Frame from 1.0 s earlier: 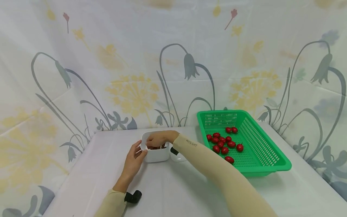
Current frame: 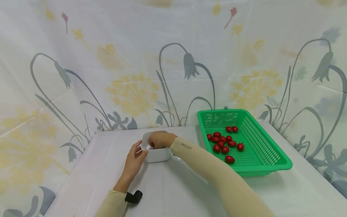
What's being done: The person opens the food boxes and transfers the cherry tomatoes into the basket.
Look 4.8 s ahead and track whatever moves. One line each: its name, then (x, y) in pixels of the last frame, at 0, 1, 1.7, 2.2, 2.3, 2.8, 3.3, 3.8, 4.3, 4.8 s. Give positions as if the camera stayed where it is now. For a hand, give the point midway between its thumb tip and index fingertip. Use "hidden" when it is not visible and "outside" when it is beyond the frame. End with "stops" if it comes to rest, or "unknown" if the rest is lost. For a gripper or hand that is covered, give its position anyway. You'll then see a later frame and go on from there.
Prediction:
red cherry tomato: (152, 145) (162, 128) (210, 125) (216, 135) (214, 137) (212, 142) stops
right hand: (157, 147) (162, 133) (207, 129) (213, 139) (213, 141) (211, 142) (212, 137) (204, 127) (185, 126) (165, 135)

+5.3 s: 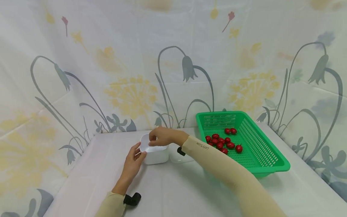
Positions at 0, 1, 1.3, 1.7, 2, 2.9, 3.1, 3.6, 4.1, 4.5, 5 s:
right hand: (153, 144) (147, 147) (146, 147) (148, 150) (148, 148) (148, 152) (150, 152) (156, 150) (156, 149) (155, 149) (153, 148)

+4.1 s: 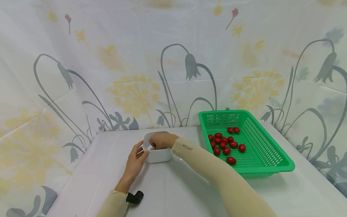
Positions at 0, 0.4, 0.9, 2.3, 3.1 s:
red cherry tomato: (154, 145) (153, 145) (153, 142) (221, 127) (226, 137)
right hand: (159, 148) (158, 148) (155, 146) (218, 131) (225, 141)

